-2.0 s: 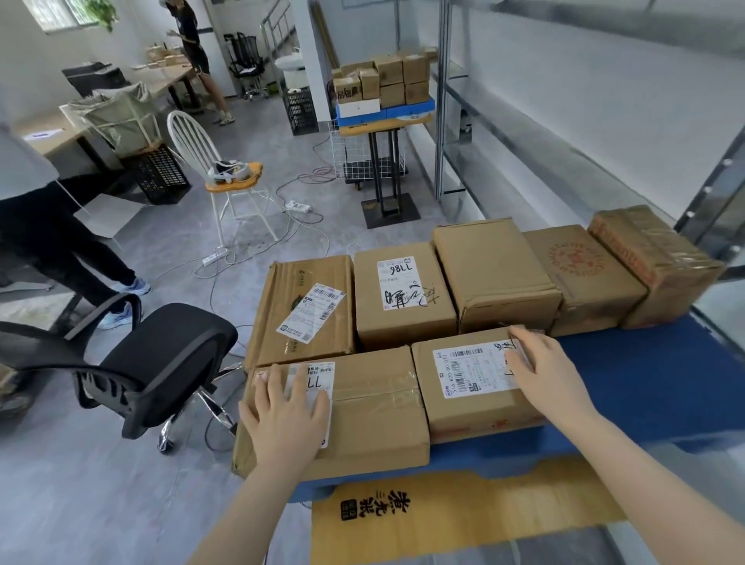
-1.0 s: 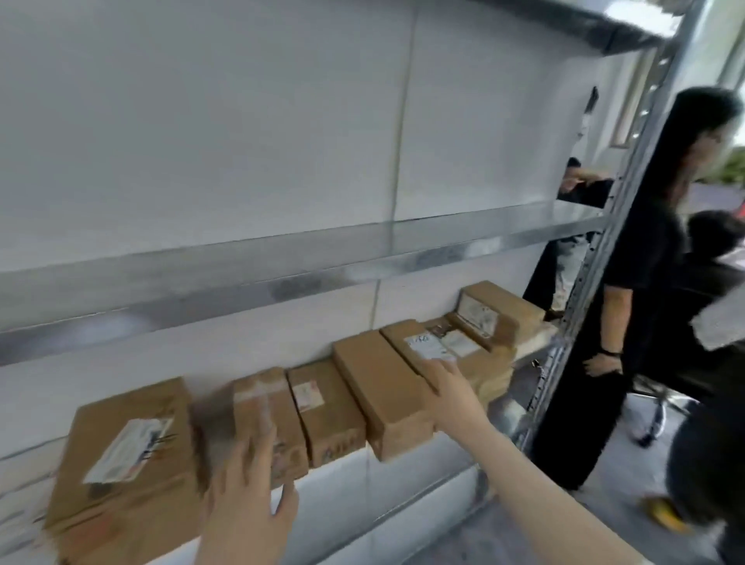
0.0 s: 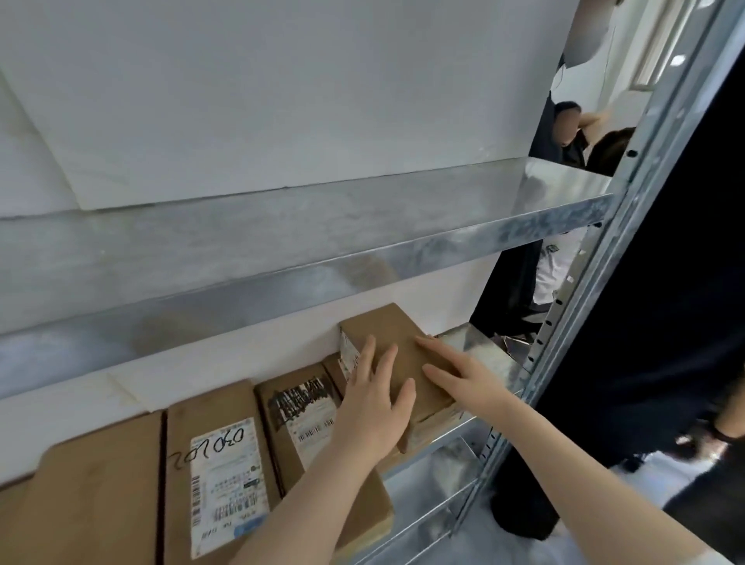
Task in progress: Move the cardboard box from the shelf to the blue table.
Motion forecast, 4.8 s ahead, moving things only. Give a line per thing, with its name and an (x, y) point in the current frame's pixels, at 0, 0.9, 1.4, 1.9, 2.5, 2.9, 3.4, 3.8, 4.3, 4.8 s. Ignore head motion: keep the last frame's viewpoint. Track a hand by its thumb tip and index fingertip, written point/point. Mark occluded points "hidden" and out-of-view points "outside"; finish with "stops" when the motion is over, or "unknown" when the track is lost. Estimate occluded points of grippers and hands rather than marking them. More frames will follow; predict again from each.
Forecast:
plain brown box with white side label: (396, 363) outside hidden hidden hidden hidden hidden hidden hidden hidden
right hand: (423, 364)/(413, 337) outside unknown

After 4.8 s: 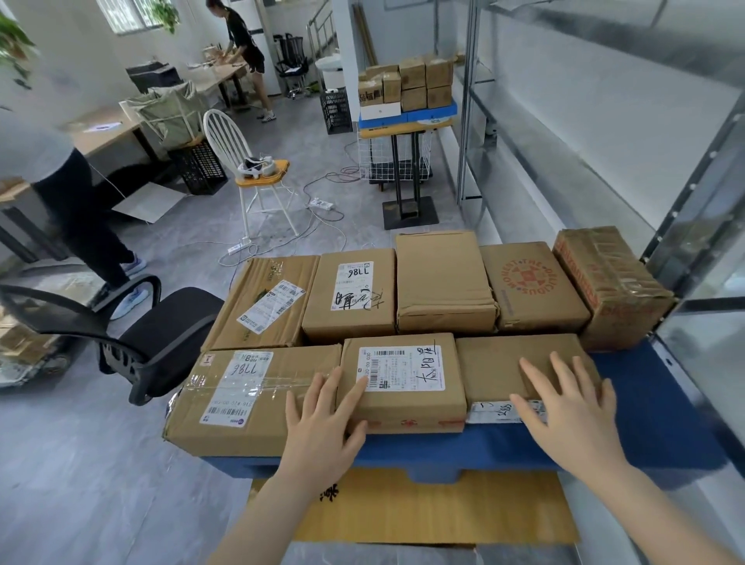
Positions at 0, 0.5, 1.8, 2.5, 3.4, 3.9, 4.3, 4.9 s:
white and pink box: outside outside outside outside (247, 278) (253, 287) hidden hidden
left hand: (364, 419)/(361, 373) (543, 444)/(563, 408) outside outside (219, 265)/(218, 240) (229, 275)/(231, 251) (487, 362)/(514, 299) unknown
right hand: (518, 396)/(526, 363) (647, 468)/(661, 425) outside outside (232, 264)/(243, 243) (245, 273)/(258, 251) (518, 399)/(546, 364) unknown

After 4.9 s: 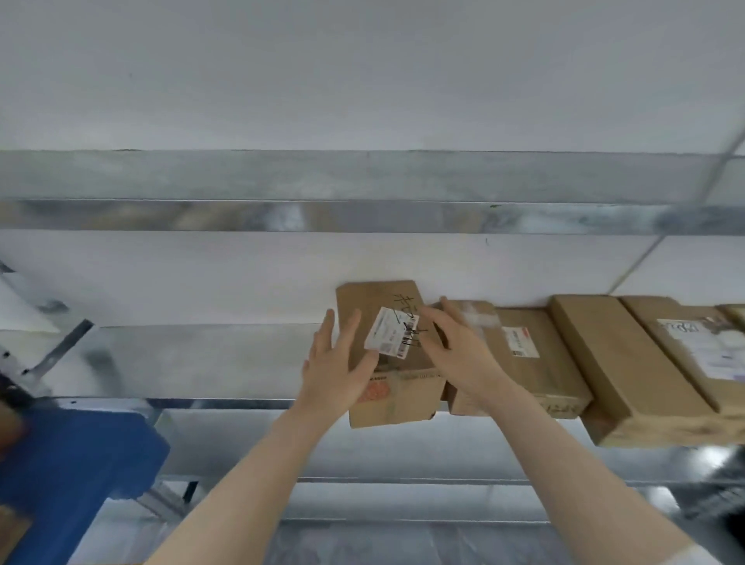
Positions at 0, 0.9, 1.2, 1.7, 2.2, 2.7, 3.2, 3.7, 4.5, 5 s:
large brown box with label and handwriting: (390, 350) (175, 404) outside hidden hidden hidden hidden hidden hidden hidden
small brown box with crossed clear tape: (475, 344) (475, 344) (475, 344) (475, 344) (475, 344) (475, 344) (482, 352) (467, 354) outside outside
left hand: (374, 346)/(357, 305) (136, 425)/(120, 376) outside unknown
right hand: (423, 332)/(417, 304) (169, 398)/(147, 360) outside unknown

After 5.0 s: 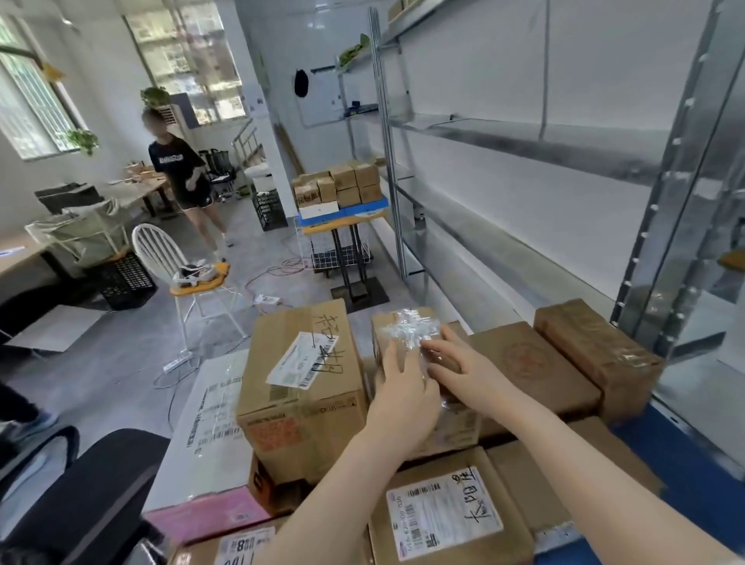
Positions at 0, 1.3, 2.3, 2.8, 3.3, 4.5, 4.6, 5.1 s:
small brown box with crossed clear tape: (421, 375) hidden hidden hidden (391, 372) stops
small brown box with red and white sticker: hidden hidden hidden hidden (714, 491) (457, 352) stops

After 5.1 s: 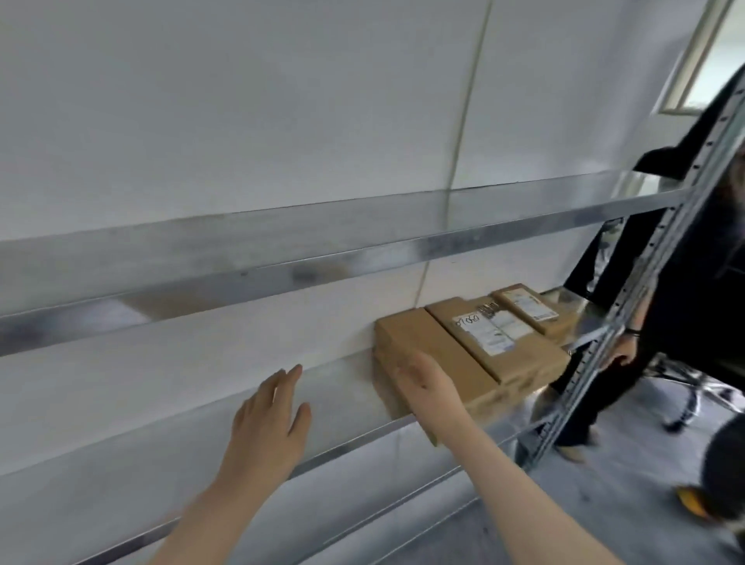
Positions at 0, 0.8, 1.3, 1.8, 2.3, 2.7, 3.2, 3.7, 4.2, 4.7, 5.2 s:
long plain brown box: (431, 367) (422, 371) (283, 461) hidden hidden hidden hidden hidden hidden hidden hidden
brown box with handwritten number on label: (483, 340) (483, 340) (483, 340) (483, 340) (483, 340) (483, 340) (483, 340) (483, 340) (483, 340) (472, 349) (398, 400)
left hand: (302, 402)/(295, 361) (425, 373)/(411, 348) (284, 466)/(255, 432) unknown
right hand: (395, 371)/(391, 353) (432, 370)/(426, 345) (292, 455)/(279, 421) unknown

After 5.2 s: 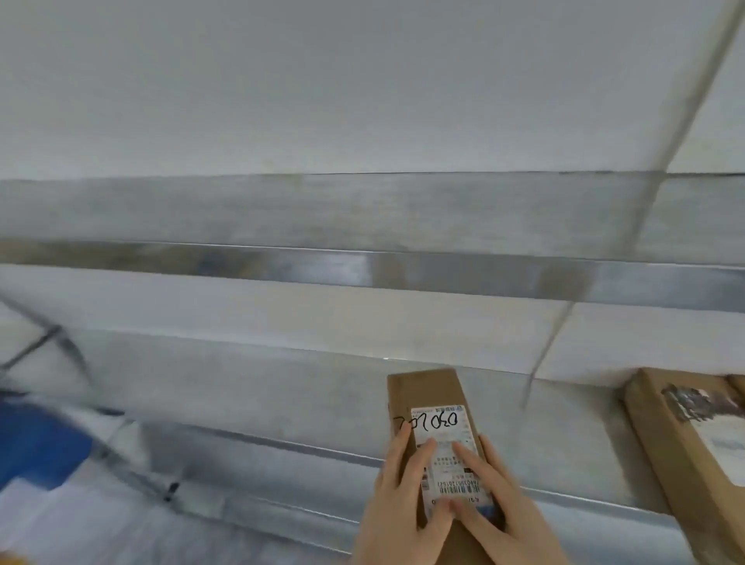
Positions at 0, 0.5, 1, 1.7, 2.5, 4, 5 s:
brown box with handwritten number on label: (440, 460) outside outside outside hidden hidden outside
brown box with black scribbled label: (696, 454) (696, 454) (696, 454) (696, 454) (696, 454) (699, 474) outside
left hand: (454, 501)/(438, 436) outside outside outside (149, 386)/(170, 343) (704, 496)/(687, 444) outside
right hand: (451, 500)/(455, 446) outside outside outside (230, 374)/(244, 344) (723, 507)/(715, 456) outside

